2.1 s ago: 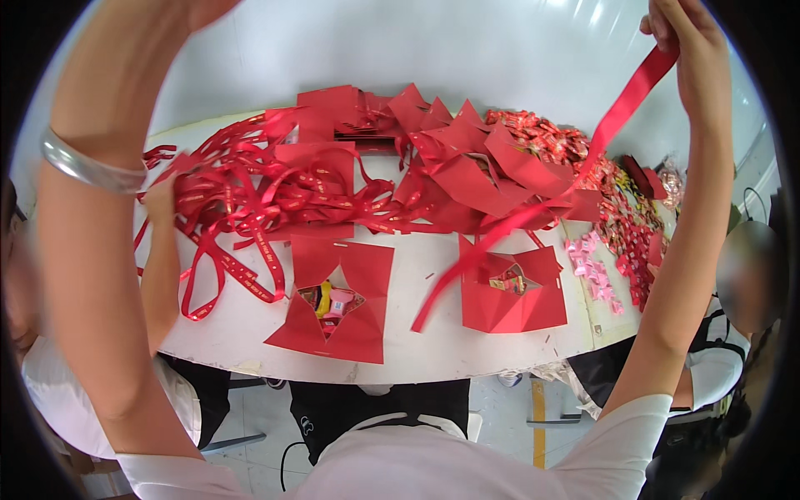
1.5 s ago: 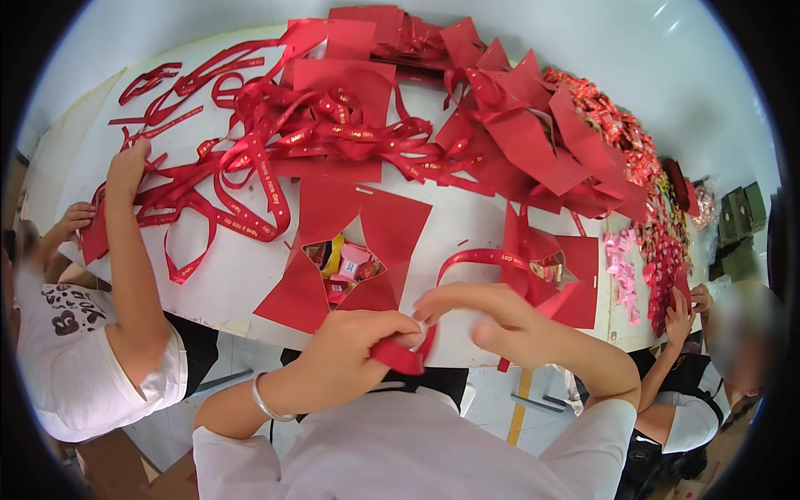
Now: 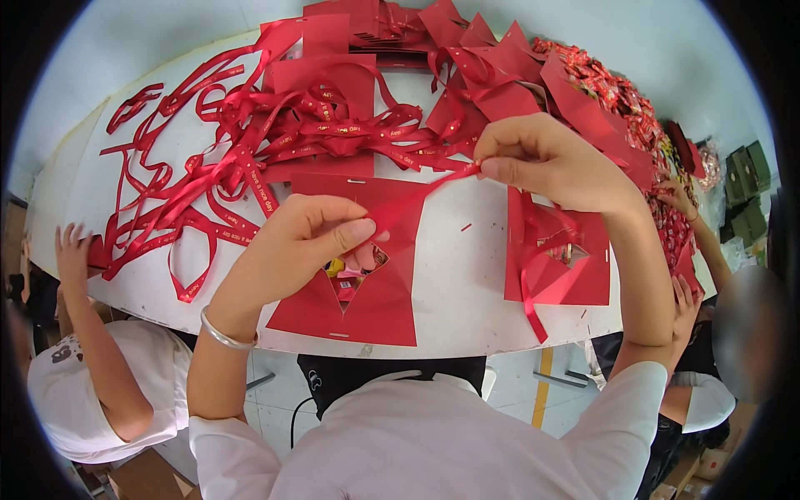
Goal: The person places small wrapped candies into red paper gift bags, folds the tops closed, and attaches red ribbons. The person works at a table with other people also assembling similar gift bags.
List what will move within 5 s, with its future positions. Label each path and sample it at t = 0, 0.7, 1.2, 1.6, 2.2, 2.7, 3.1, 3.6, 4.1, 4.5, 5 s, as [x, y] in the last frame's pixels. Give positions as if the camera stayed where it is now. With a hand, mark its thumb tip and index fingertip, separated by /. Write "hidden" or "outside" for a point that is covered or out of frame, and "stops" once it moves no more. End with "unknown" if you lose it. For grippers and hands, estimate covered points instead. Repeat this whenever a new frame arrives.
red paper gift bag with candies: [350, 265] [349, 260] [358, 275] [363, 290] [354, 294] [360, 288] [359, 298] [368, 308] [365, 312] [361, 315] [352, 313]
red satin ribbon with gold lettering: [469, 171] [455, 234] [456, 260] [466, 285] [378, 270] [463, 292] [463, 291] [478, 302] [436, 234] [439, 237] [433, 229]
left hand: [374, 223]/[382, 234] [329, 359]/[330, 332] [337, 297]/[330, 264] [347, 321]/[343, 306] [348, 329]/[339, 312] [350, 306]/[342, 282] [364, 313]/[353, 300] [362, 299]/[354, 299] [353, 308]/[343, 314] [346, 329]/[333, 333] [342, 352]/[321, 341]
right hand: [479, 171]/[472, 158] [371, 173]/[369, 176] [384, 231]/[374, 235] [370, 262]/[377, 266] [357, 298]/[371, 280] [362, 291]/[367, 282] [368, 285]/[365, 283] [378, 285]/[366, 283] [372, 291]/[354, 271] [379, 307]/[363, 296] [384, 309]/[383, 304]

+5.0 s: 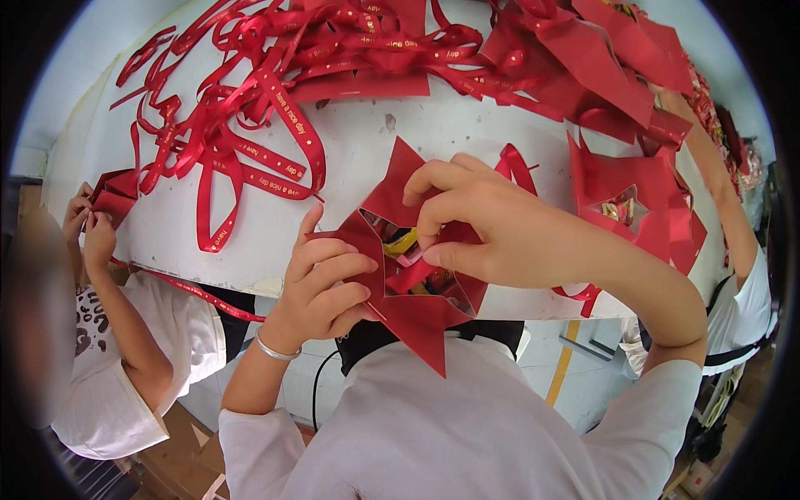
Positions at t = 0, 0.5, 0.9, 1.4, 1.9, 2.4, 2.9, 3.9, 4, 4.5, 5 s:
red paper gift bag with candies: [402, 262] [379, 278] [378, 262] [378, 249] [379, 246] [381, 245] [412, 214] [383, 181] [383, 185] [432, 205] [435, 219]
red satin ribbon with gold lettering: [510, 165] [514, 176] [491, 186] [498, 206] [500, 208] [499, 207] [396, 264] [504, 180] [487, 112] [415, 149] [487, 113]
left hand: [383, 308]/[359, 294] [367, 307]/[351, 316] [364, 318]/[370, 327] [384, 314]/[362, 329] [391, 309]/[383, 308] [391, 306]/[385, 314] [347, 318]/[322, 331] [503, 17]/[477, 5] [435, 4]/[421, 4] [431, 207]/[384, 102] [425, 194]/[405, 191]
right hand: [441, 259]/[441, 253] [417, 277]/[416, 279] [440, 281]/[425, 281] [421, 301]/[444, 306] [419, 305]/[445, 313] [428, 299]/[445, 313] [462, 259]/[437, 186] [406, 191]/[428, 168] [399, 183]/[422, 173] [413, 150]/[415, 161] [461, 16]/[499, 86]

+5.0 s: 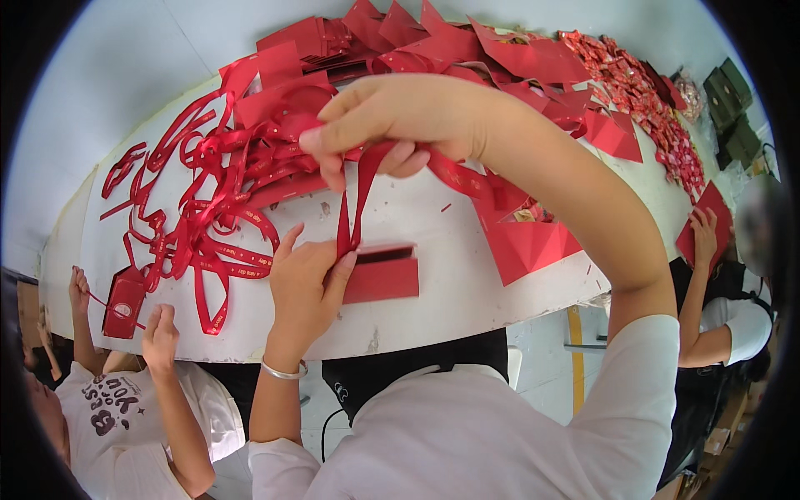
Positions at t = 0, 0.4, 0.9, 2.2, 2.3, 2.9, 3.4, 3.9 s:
red paper gift bag with candies: [365, 272] [368, 296] [373, 298] [370, 303] [375, 300] [375, 282] [394, 287] [394, 296]
red satin ribbon with gold lettering: [362, 187] [361, 224] [352, 245] [322, 264] [322, 255] [328, 264] [336, 300] [350, 296]
left hand: [351, 256]/[338, 258] [370, 275]/[361, 285] [375, 267]/[359, 284] [363, 272]/[367, 277] [357, 264]/[362, 281] [370, 289]/[371, 287] [360, 290]/[358, 284] [360, 299]/[350, 294]
right hand: [303, 148]/[341, 176] [333, 145]/[372, 154] [374, 276]/[371, 273] [373, 315]/[355, 269] [386, 323]/[370, 268] [406, 313]/[403, 293] [361, 272]/[347, 280] [363, 285]/[363, 290]

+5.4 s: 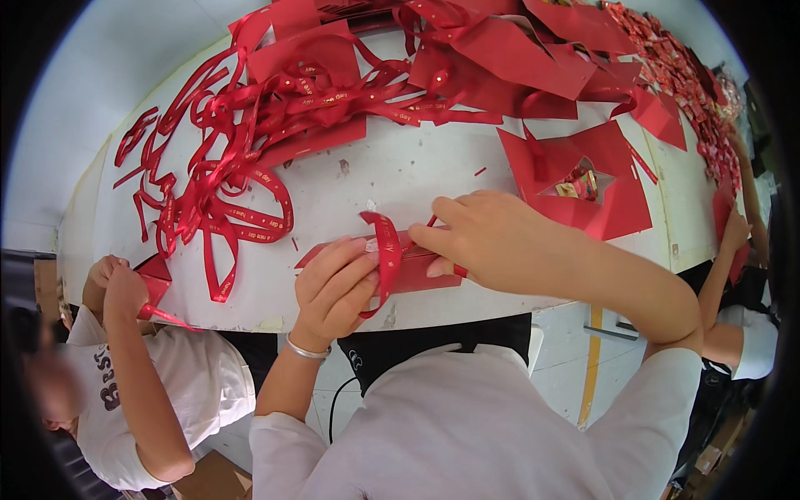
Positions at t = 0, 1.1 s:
red paper gift bag with candies: [394, 266] [354, 271]
red satin ribbon with gold lettering: [388, 254] [376, 325]
left hand: [375, 272]/[372, 274] [361, 331]/[338, 321]
right hand: [438, 273]/[427, 242] [378, 268]/[395, 248]

